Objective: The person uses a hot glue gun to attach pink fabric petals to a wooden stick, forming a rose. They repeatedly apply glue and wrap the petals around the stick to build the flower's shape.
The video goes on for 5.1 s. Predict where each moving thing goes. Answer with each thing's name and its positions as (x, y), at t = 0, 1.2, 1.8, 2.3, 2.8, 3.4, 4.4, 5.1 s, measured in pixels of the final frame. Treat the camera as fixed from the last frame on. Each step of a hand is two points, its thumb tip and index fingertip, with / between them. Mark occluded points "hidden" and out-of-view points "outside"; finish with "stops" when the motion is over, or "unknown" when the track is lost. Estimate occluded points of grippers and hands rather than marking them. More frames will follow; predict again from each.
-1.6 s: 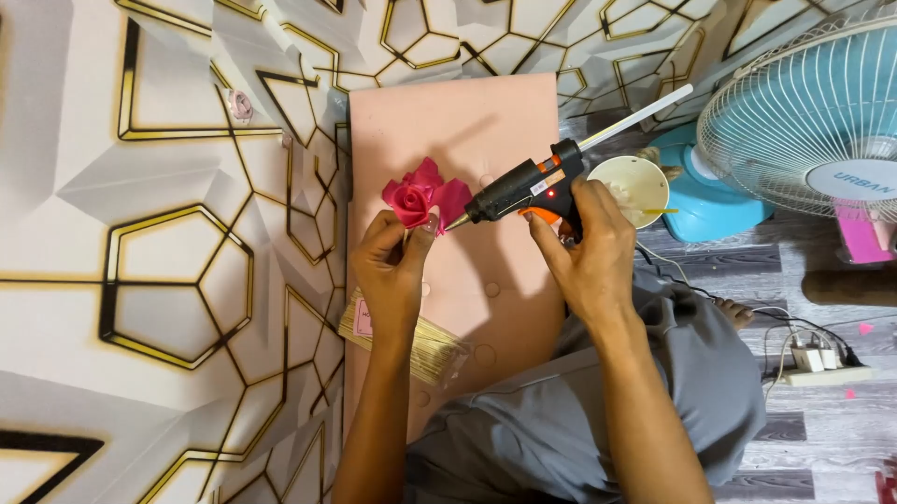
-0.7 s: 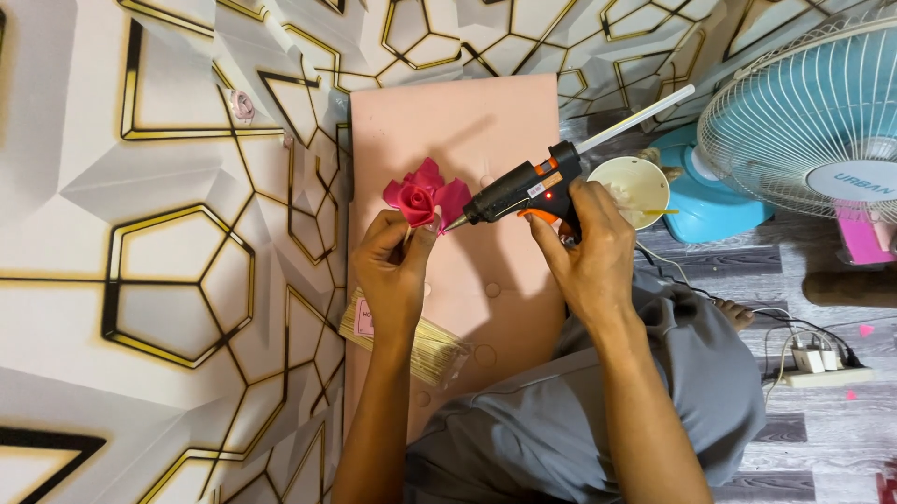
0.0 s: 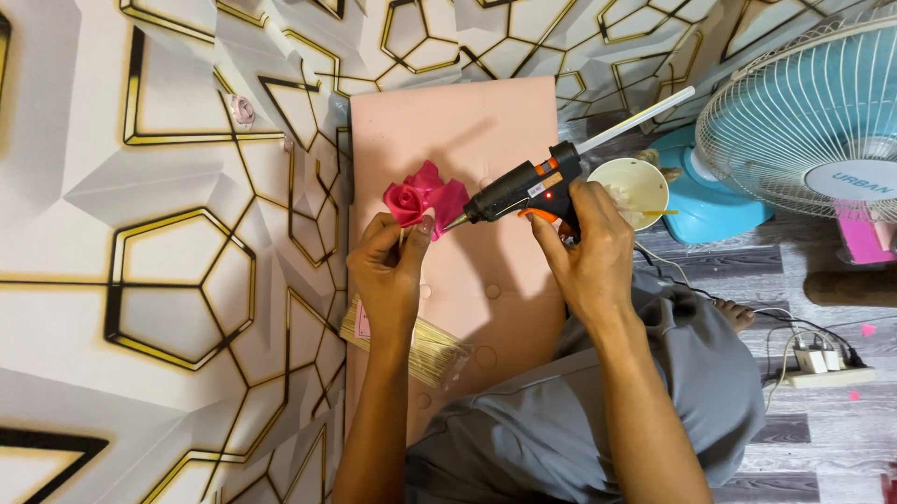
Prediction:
black and orange hot glue gun: (535, 188) (543, 184) (548, 181) (551, 179) (556, 178) (542, 178) (519, 221) (519, 221)
pink fabric rose on a wooden stick: (405, 204) (380, 200) (370, 202) (364, 202) (361, 200) (354, 210) (412, 246) (519, 315)
pink satin petal: (447, 206) (436, 211) (434, 210) (434, 209) (436, 208) (440, 215) (506, 281) (611, 420)
left hand: (431, 220)/(435, 240) (418, 219)/(425, 227) (409, 223)/(416, 239) (405, 224)/(414, 245) (407, 222)/(413, 249) (403, 232)/(410, 248) (461, 291)/(464, 293) (557, 380)/(561, 388)
right hand: (533, 213)/(558, 201) (540, 209)/(566, 198) (548, 208)/(572, 191) (552, 206)/(576, 191) (556, 204)/(581, 186) (534, 206)/(567, 179) (495, 243)/(480, 209) (595, 398)/(588, 391)

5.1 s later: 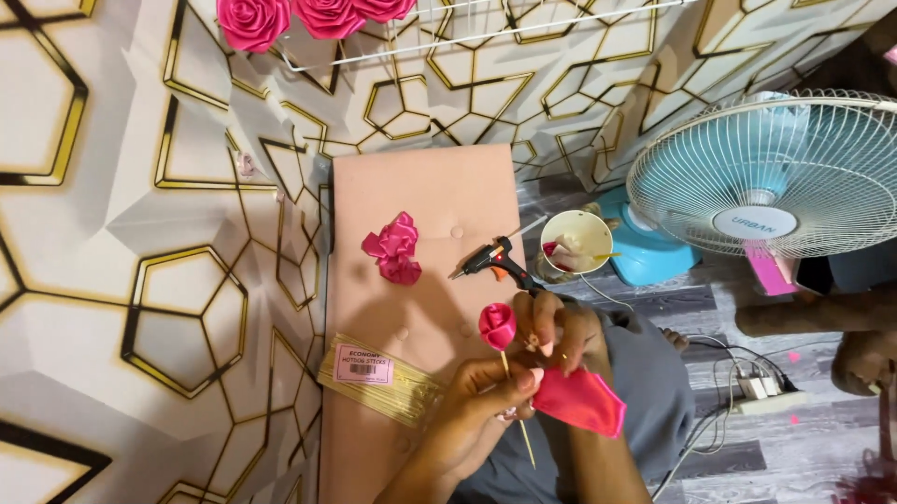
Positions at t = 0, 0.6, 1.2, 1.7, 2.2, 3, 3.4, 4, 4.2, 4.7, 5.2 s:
pink fabric rose on a wooden stick: (498, 326) (513, 356) (521, 371) (549, 442) (565, 483) (580, 487) (575, 486) outside outside outside (574, 473)
pink satin petal: (579, 400) (589, 461) (565, 436) (554, 481) outside outside outside (576, 495) (577, 497) (575, 485) (554, 466)
left hand: (532, 380)/(536, 388) (529, 405)/(543, 404) (514, 404)/(554, 394) outside/(561, 456) (560, 444)/(562, 466) (575, 448)/(566, 460) (576, 437)/(563, 457) (557, 477)/(552, 452) (564, 457)/(556, 439) (548, 410)/(548, 416) (545, 402)/(541, 404)
right hand: (564, 371)/(559, 370) (589, 425)/(587, 425) (598, 460)/(616, 438) outside/(602, 482) outside outside/(611, 495) outside/(603, 495) outside/(639, 488) outside/(618, 466) (639, 477)/(607, 444) (595, 437)/(578, 420)

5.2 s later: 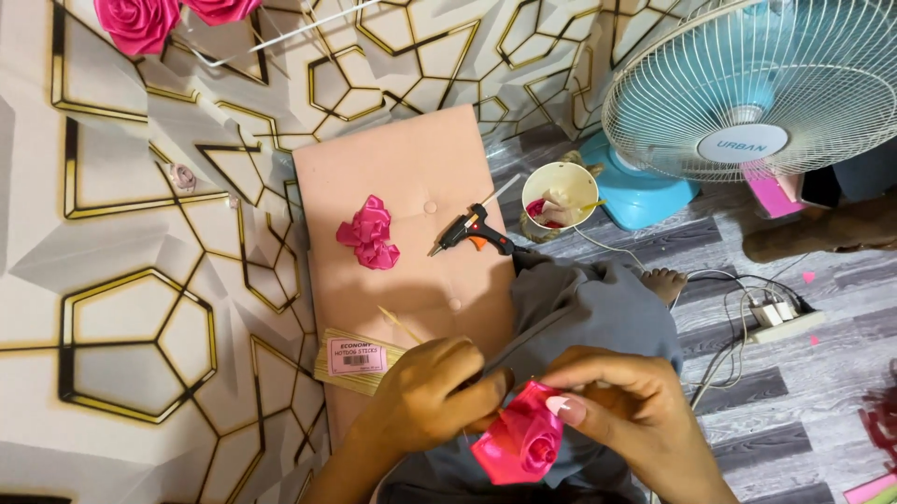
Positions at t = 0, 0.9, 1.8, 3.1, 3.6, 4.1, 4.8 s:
pink fabric rose on a wooden stick: (535, 445) (534, 446) (547, 465) (557, 496) (561, 495) (566, 491) (569, 496)
pink satin petal: (516, 441) (516, 446) (525, 463) (536, 487) (545, 493) (549, 493) hidden
left hand: (501, 376)/(497, 379) (513, 408)/(493, 381) (514, 436)/(495, 409) (513, 456)/(524, 436) (515, 474)/(544, 450) (517, 482)/(548, 453) (523, 471)/(550, 448)
right hand: (556, 404)/(539, 389) (545, 413)/(533, 408) (590, 440)/(538, 441) (536, 481)/(542, 476) outside outside outside/(529, 484)

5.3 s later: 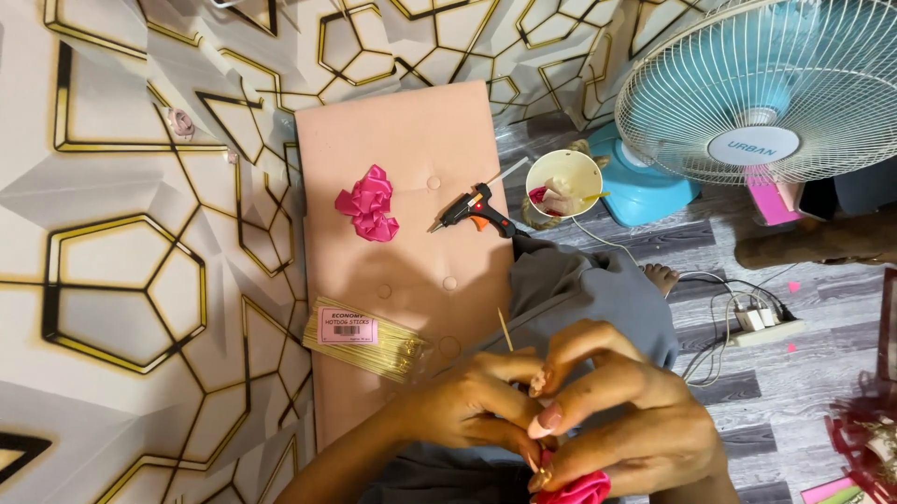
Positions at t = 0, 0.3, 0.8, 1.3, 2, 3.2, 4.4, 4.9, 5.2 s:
pink fabric rose on a wooden stick: (572, 490) (567, 482) (536, 433) (527, 427) (465, 389) (309, 318) (303, 308) (329, 226) (343, 217)
left hand: (536, 463)/(547, 450) (529, 447)/(547, 440) (510, 415)/(529, 400) (500, 407)/(536, 385) (453, 360)/(469, 353) (337, 314)/(343, 306) (333, 302)/(338, 299) (367, 255)/(367, 243) (386, 243)/(385, 239)
right hand: (578, 495)/(541, 474) (541, 486)/(533, 453) (538, 499)/(524, 381) (515, 493)/(510, 376) (446, 431)/(422, 355) (373, 239)/(390, 222) (387, 220)/(393, 223) (377, 209)/(372, 219) (400, 221)/(389, 202)

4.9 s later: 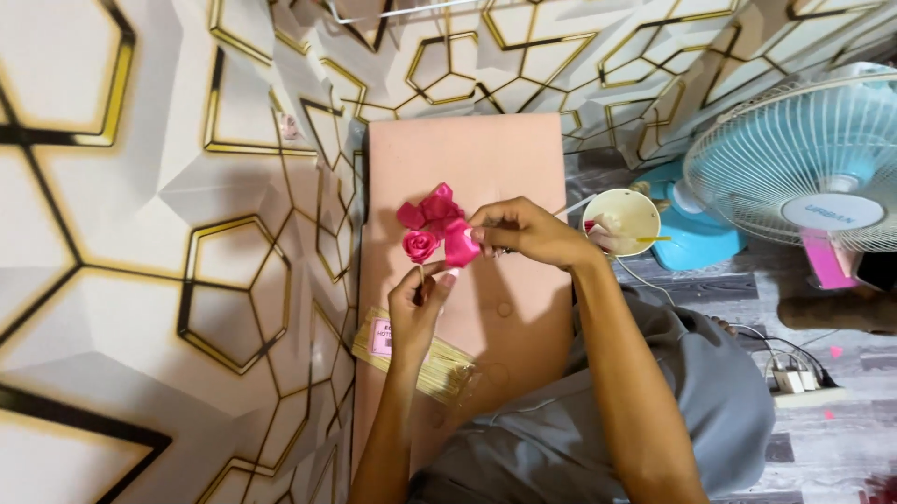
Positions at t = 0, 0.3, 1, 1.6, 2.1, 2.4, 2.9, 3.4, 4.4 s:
black and orange hot glue gun: (534, 237) (533, 237) (531, 237) (546, 216) (599, 188) (579, 198) (568, 199) stops
pink fabric rose on a wooden stick: (419, 245) (434, 238) (410, 221) (398, 221) (433, 205) (456, 201) stops
pink satin petal: (460, 242) (481, 245) (471, 247) (461, 234) (488, 226) (509, 229) stops
left hand: (454, 278)/(452, 266) (473, 269)/(471, 264) (449, 257)/(451, 252) (441, 253)/(445, 244) (468, 244)/(468, 233) (490, 243)/(492, 232) stops
right hand: (474, 236)/(467, 244) (498, 251)/(488, 230) (533, 261)/(563, 235) (542, 232)/(566, 232) (586, 216)/(604, 208) (576, 221)/(605, 205) (568, 223)/(599, 203) stops

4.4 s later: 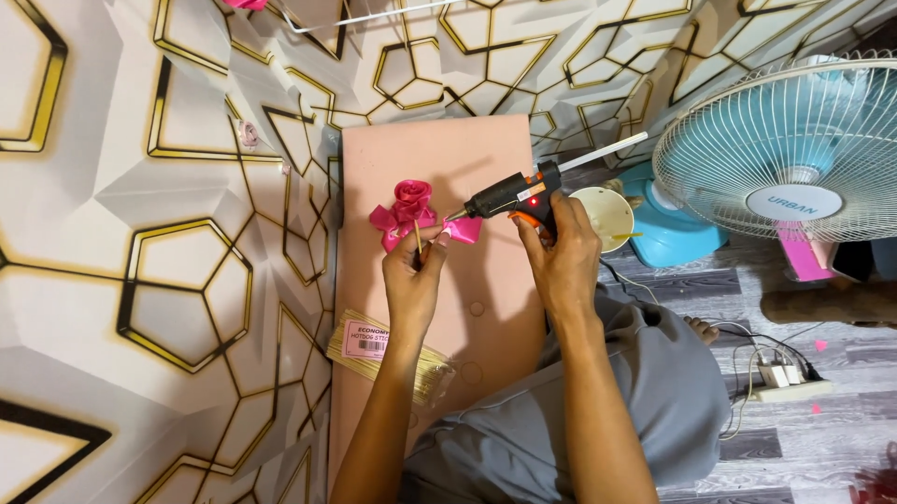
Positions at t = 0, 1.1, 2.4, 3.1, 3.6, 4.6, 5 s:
black and orange hot glue gun: (517, 193) (530, 190) (536, 187) (509, 236) (494, 247) stops
pink fabric rose on a wooden stick: (412, 196) (399, 199) (386, 200) (380, 212) (340, 221) (442, 273) (470, 301)
pink satin petal: (462, 228) (453, 227) (451, 225) (458, 239) (428, 247) (542, 364) (531, 406)
left hand: (442, 241)/(445, 234) (438, 239)/(437, 230) (427, 237)/(431, 233) (433, 253)/(435, 245) (397, 264)/(407, 254) (450, 322)/(493, 290) (473, 357)/(526, 342)
right hand: (518, 218)/(548, 195) (529, 217)/(556, 197) (536, 212)/(565, 191) (503, 250)/(526, 235) (479, 229)/(488, 199) (570, 366)/(585, 369) (568, 404)/(580, 405)

